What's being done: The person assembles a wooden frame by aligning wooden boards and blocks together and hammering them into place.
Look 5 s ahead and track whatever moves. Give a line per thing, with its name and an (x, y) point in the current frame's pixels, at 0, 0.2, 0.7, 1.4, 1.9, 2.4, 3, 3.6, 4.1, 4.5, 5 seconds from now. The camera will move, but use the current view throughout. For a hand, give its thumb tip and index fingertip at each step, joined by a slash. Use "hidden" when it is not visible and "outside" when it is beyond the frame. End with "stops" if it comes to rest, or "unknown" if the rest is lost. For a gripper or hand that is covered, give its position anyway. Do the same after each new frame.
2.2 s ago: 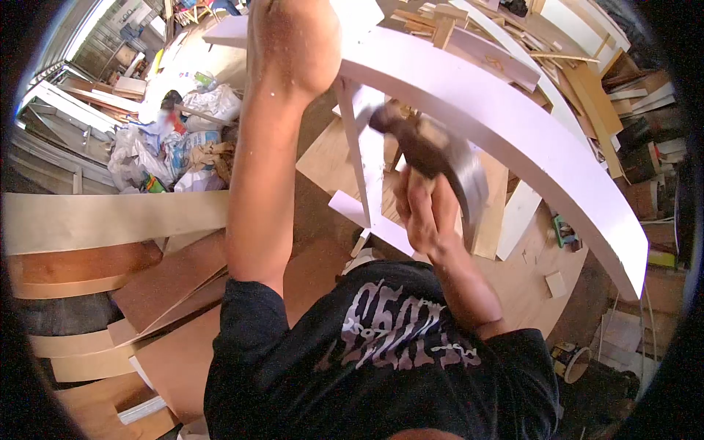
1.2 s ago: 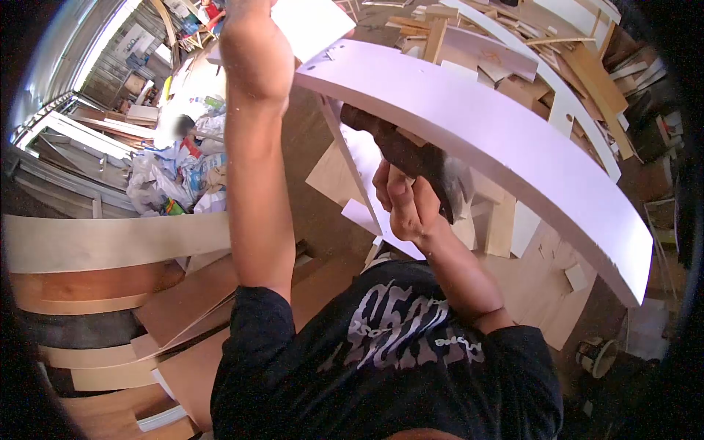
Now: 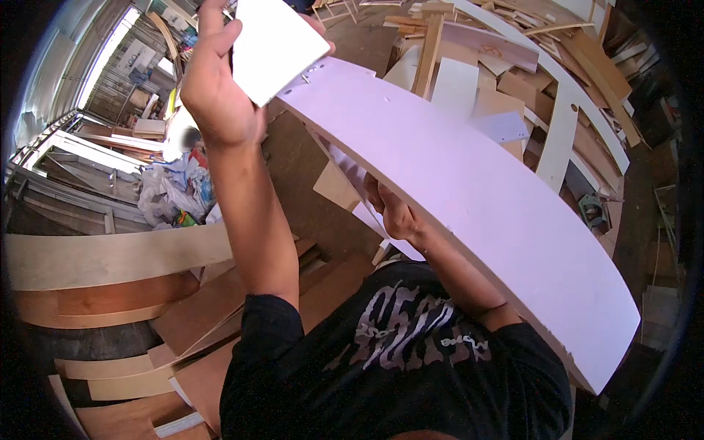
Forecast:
claw hammer: hidden hidden hidden (404, 140) (397, 133) (413, 116) (432, 133) (434, 137) (433, 152) (443, 153) (431, 119)
white wooden frame: (368, 119) (369, 113) (380, 110) (385, 85) (375, 68) (378, 66) (382, 58) (372, 58) (353, 58) (363, 60) (371, 61)
small white wooden block: (277, 46) (277, 48) (288, 43) (315, 48) (309, 37) hidden hidden hidden (332, 26) hidden hidden
left hand: (222, 22)/outside (221, 26)/outside (252, 26)/outside outside outside outside outside outside outside outside outside
right hand: (385, 175)/(352, 164) (392, 178)/(356, 159) (393, 170)/(362, 155) (393, 163)/(372, 150) (387, 145)/(368, 141) (399, 141)/(387, 144) (422, 148)/(404, 151) (419, 153)/(406, 160) (418, 169)/(403, 170) (431, 179)/(414, 175) (430, 140)/(410, 140)

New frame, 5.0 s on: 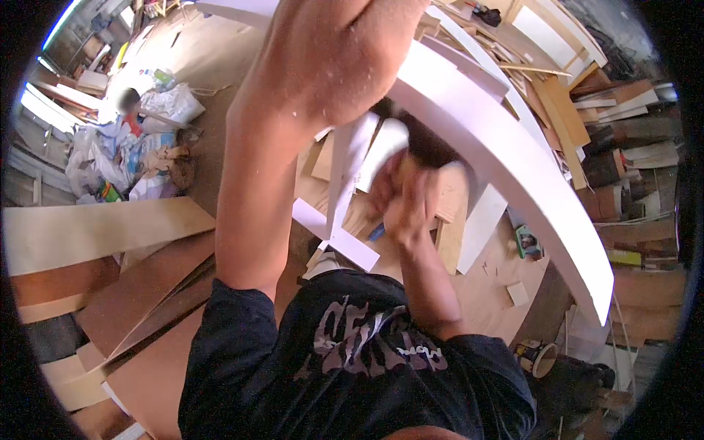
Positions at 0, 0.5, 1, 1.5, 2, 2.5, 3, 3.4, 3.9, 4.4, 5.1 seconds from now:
claw hammer: (424, 145) (418, 176) (408, 163) (430, 176) (426, 143) (415, 155) (423, 182) (425, 146) (419, 172) (433, 199) hidden
white wooden frame: (418, 77) (408, 76) (379, 69) (416, 92) (423, 83) (394, 75) (390, 73) (405, 73) (408, 78) (420, 106) (437, 145)
small white wooden block: hidden hidden (369, 10) (370, 15) (371, 20) (372, 25) (374, 20) (386, 24) (390, 20) outside (412, 17)
left hand: outside outside outside outside outside outside outside outside outside outside (417, 55)/(381, 37)
right hand: (421, 170)/(390, 160) (412, 205)/(383, 196) (401, 174)/(373, 194) (415, 197)/(390, 199) (426, 175)/(385, 174) (390, 185)/(372, 180) (424, 201)/(386, 209) (409, 155)/(385, 173) (404, 176)/(385, 193) (421, 219)/(412, 212) unknown

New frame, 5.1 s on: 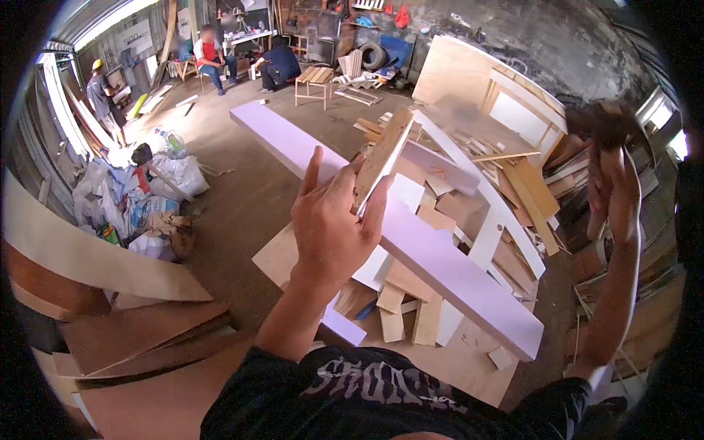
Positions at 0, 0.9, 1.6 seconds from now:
claw hammer: (607, 134) (454, 35) (417, 59)
white wooden frame: (394, 229) (383, 226) (374, 218)
small white wooden block: (383, 161) (373, 159) (354, 153)
left hand: (384, 183)/(367, 172) (371, 181)/(355, 169) (355, 174)/(341, 170)
right hand: (613, 143)/(589, 140) (470, 37)/(490, 87) (427, 53)/(463, 102)

